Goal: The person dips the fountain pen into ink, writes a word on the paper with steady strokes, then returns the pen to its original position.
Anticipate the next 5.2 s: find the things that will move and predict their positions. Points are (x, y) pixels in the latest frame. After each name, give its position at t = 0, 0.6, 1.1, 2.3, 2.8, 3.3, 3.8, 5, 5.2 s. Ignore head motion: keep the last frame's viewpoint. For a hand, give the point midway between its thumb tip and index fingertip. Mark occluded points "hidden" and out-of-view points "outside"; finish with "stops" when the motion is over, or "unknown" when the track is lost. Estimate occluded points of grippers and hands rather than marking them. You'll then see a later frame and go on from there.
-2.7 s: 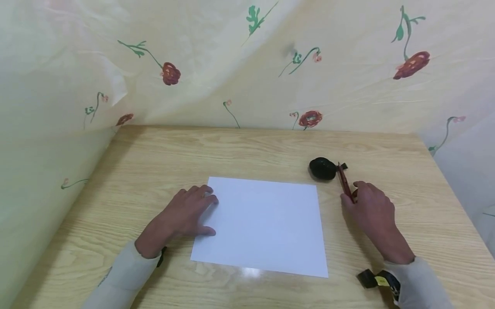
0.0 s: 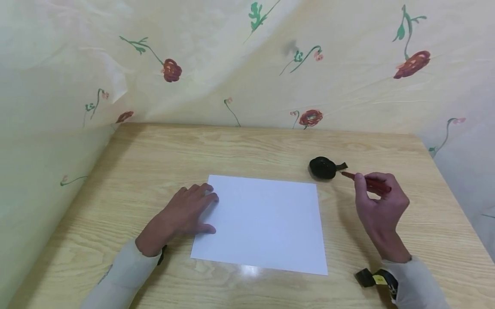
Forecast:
red fountain pen: (367, 182) (356, 178) (345, 175) (346, 174) (347, 173) (339, 172) (317, 169) (250, 186) (245, 188)
right hand: (371, 175) (357, 174) (343, 170) (343, 168) (344, 166) (334, 164) (314, 163) (247, 185) (242, 188)

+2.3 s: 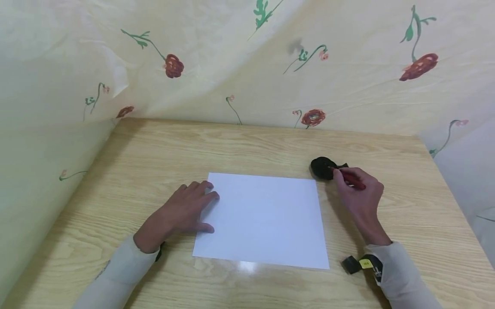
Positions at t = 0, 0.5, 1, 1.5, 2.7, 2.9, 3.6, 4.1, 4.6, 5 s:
red fountain pen: (348, 177) (349, 175) (341, 174) (319, 171) (250, 186) (245, 188) stops
right hand: (345, 171) (346, 169) (336, 166) (316, 165) (247, 185) (242, 188) (240, 191) (241, 190) stops

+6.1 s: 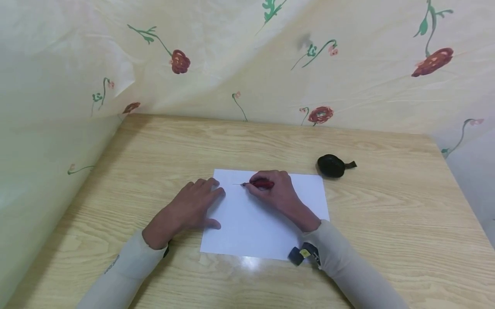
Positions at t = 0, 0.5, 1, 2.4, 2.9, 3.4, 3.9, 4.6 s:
red fountain pen: (259, 184) (263, 184) (266, 185) (281, 185) (286, 185) (293, 188) (302, 190) (315, 192)
right hand: (256, 184) (259, 185) (263, 185) (278, 186) (282, 187) (289, 189) (298, 190) (310, 191)

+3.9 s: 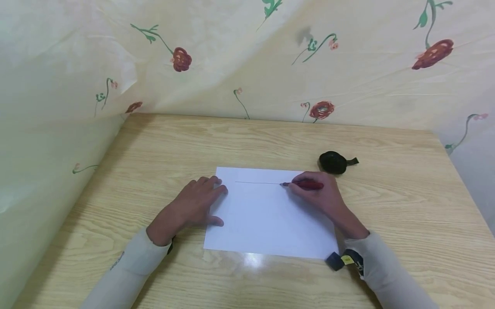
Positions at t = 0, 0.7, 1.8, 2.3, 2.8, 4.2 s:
red fountain pen: (304, 185) (316, 187) (322, 171) (310, 167) (276, 174) (276, 177)
right hand: (300, 185) (312, 186) (315, 167) (302, 162) (273, 171) (274, 176)

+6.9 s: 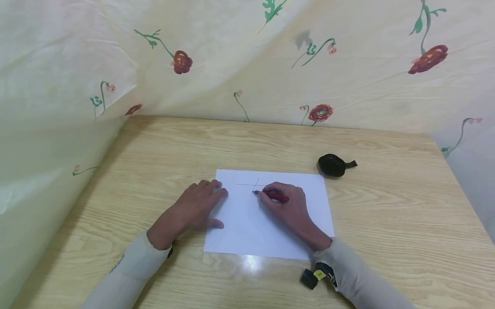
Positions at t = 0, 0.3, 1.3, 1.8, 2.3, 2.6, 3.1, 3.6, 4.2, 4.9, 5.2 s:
red fountain pen: (272, 196) (272, 196) (269, 203) (265, 208) (263, 210) (262, 211) (261, 213) (258, 219) (253, 223) (258, 216) (273, 194)
right hand: (269, 193) (269, 194) (265, 201) (260, 207) (258, 209) (257, 210) (255, 212) (251, 219) (247, 223) (252, 214) (269, 192)

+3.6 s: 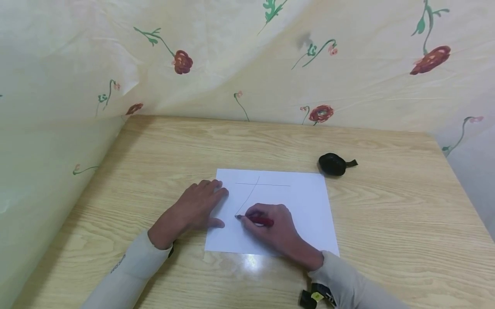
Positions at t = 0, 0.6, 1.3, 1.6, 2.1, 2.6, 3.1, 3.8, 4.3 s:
red fountain pen: (257, 220) (253, 224) (258, 217) (273, 195) (275, 189) (274, 189) (275, 189) (278, 193) (279, 198)
right hand: (250, 220) (246, 224) (252, 215) (268, 193) (272, 187) (271, 187) (272, 188) (275, 191) (276, 196)

